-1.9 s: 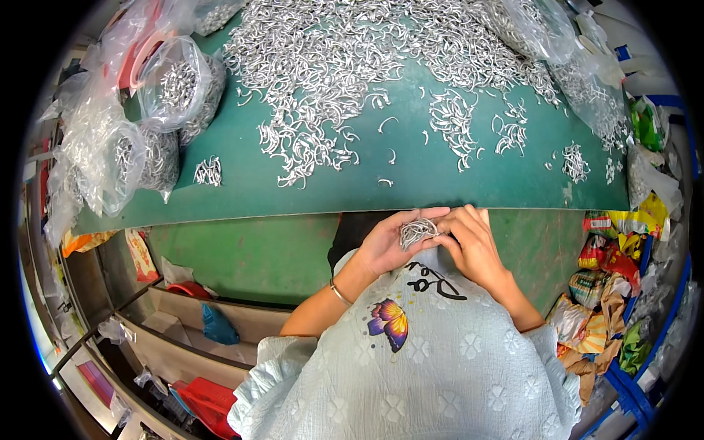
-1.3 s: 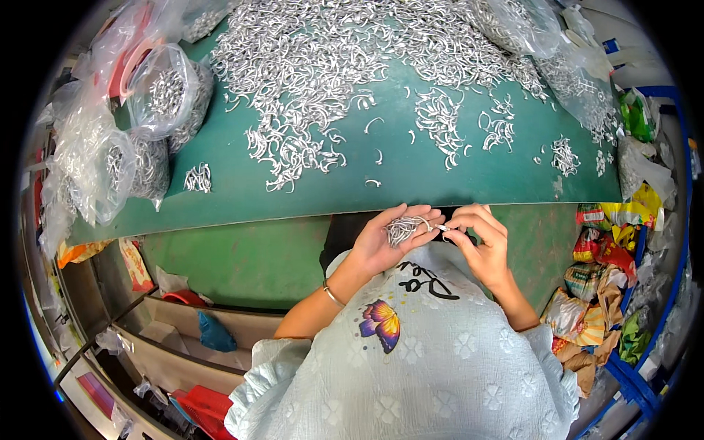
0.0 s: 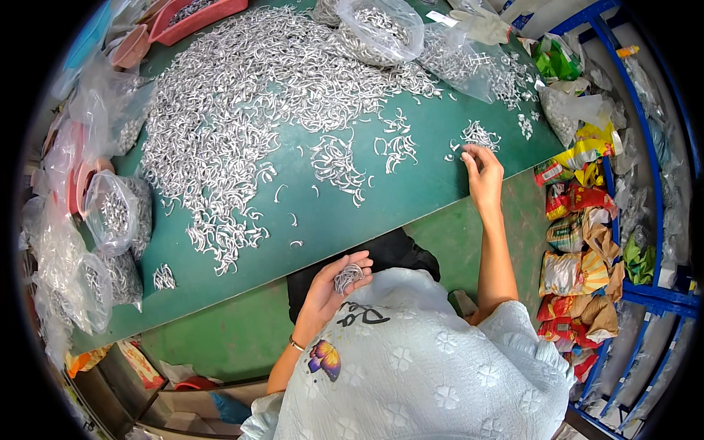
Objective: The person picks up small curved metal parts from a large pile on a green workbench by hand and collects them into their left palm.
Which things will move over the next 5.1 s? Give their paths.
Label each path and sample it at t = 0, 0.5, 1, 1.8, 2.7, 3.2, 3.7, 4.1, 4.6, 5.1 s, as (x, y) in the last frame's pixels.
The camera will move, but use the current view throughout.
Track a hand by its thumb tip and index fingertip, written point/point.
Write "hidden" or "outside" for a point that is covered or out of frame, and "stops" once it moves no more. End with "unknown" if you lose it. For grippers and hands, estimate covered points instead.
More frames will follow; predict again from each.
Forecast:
right hand: (463, 156)/(464, 150) (461, 148)/(461, 143) (364, 186)/(372, 144) (368, 174)/(368, 173) (375, 158)/(370, 148) (358, 164)/(357, 161) (314, 229)/(303, 211) (339, 179)/(333, 166) (303, 200)/(304, 193) (325, 210)/(328, 206)

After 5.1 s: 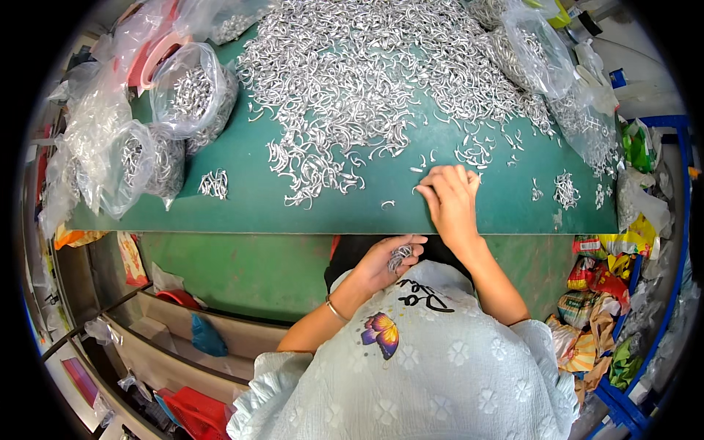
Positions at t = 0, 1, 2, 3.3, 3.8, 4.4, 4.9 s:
handful of curved metal parts: (399, 257) (398, 266) (369, 267) (387, 256) (384, 260) (381, 258) (381, 265)
left hand: (409, 233)/(423, 241) (416, 239)/(407, 262) (377, 240)/(377, 253) (401, 232)/(407, 241) (385, 236)/(409, 239) (381, 233)/(400, 239) (389, 239)/(396, 255)
right hand: (420, 189)/(425, 186) (413, 176)/(406, 168) (433, 221)/(432, 210) (447, 165)/(450, 153) (392, 236)/(396, 229) (391, 243)/(389, 232) (401, 184)/(397, 168)

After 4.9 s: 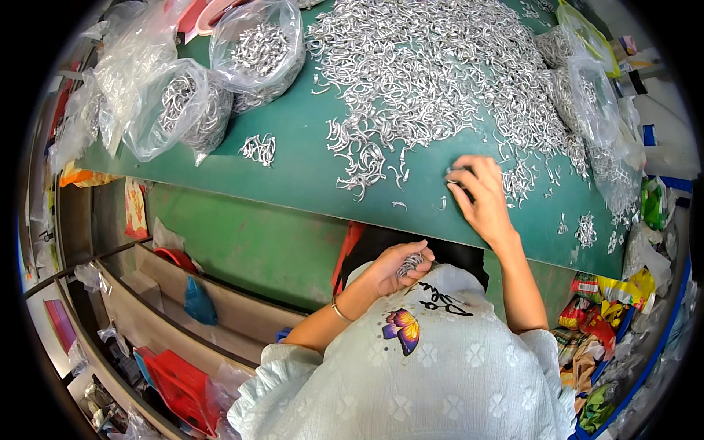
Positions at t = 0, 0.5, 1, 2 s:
handful of curved metal parts: (410, 264) (408, 261) (400, 262) (393, 256)
left hand: (423, 240)/(427, 257) (415, 236)/(426, 246) (411, 234)/(411, 257) (405, 233)/(404, 250)
right hand: (450, 190)/(451, 175) (429, 177)/(431, 167) (391, 158)/(393, 150) (573, 233)/(573, 231)

